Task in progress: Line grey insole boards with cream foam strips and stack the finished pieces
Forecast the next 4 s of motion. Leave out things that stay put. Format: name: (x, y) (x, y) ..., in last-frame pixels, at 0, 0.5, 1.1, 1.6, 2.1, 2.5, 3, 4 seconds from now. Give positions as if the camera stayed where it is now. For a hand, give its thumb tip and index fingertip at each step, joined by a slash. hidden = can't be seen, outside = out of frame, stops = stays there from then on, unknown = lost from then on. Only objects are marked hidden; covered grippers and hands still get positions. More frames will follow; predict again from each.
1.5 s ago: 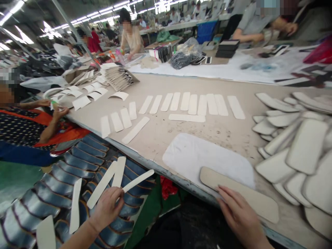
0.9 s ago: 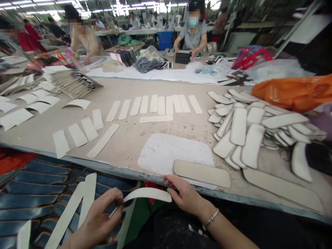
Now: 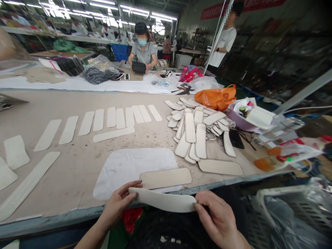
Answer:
cream foam strip: (163, 201) (164, 180) (164, 178) (166, 178) (165, 178) (166, 178) (166, 178) (162, 179)
left hand: (136, 192)/(139, 182) (140, 183)/(137, 186) (144, 178)/(140, 183) (144, 179)/(140, 183) (144, 178)/(140, 183) (144, 178)/(140, 183) (143, 179)/(138, 179) (145, 184)/(147, 180)
right hand: (199, 206)/(197, 208) (194, 178)/(193, 183) (191, 174)/(191, 180) (190, 174)/(192, 181) (191, 174)/(192, 180) (190, 174)/(192, 180) (190, 174)/(192, 180) (174, 186)/(176, 168)

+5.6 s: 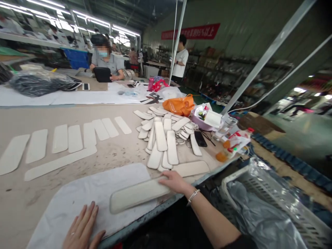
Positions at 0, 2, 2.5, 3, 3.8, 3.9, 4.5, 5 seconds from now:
grey insole board: (143, 194) (133, 206) stops
cream foam strip: hidden hidden outside outside (133, 206) stops

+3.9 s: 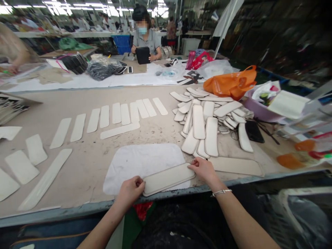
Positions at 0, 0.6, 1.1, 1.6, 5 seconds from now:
left hand: (142, 182)/(142, 187) (142, 184)/(142, 187) (139, 188)/(141, 184) (158, 201)/(160, 181) outside
right hand: (190, 166)/(192, 166) (190, 166)/(193, 165) (189, 166)/(192, 166) (186, 167)/(188, 160) unknown

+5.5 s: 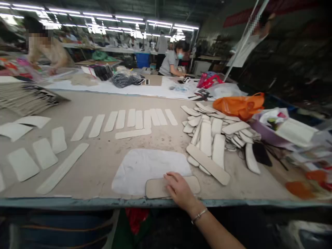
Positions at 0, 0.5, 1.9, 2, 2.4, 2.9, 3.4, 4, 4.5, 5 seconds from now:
right hand: (168, 185)/(163, 175) (181, 182)/(175, 176) (199, 183)/(199, 182) stops

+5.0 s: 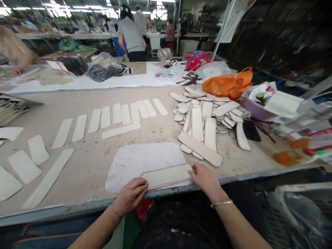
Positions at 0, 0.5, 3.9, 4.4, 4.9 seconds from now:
right hand: (191, 170)/(193, 169) (159, 197)/(160, 174) (183, 181)/(180, 173) (177, 174)/(171, 169) (187, 175)/(185, 179)

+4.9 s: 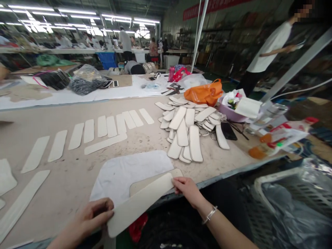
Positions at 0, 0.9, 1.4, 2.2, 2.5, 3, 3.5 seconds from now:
cream foam strip: (141, 203) (156, 185) (157, 184) (158, 184) (156, 185) (156, 185) (153, 186)
left hand: (114, 211)/(110, 219) (135, 185)/(133, 188) (135, 186)/(133, 187) (127, 203)/(134, 196) (128, 203)/(134, 196) stops
right hand: (173, 181)/(171, 185) (181, 176)/(183, 182) (180, 176)/(184, 182) (180, 176)/(183, 182) (180, 176)/(183, 182) (154, 196)/(153, 177) (170, 192)/(171, 172)

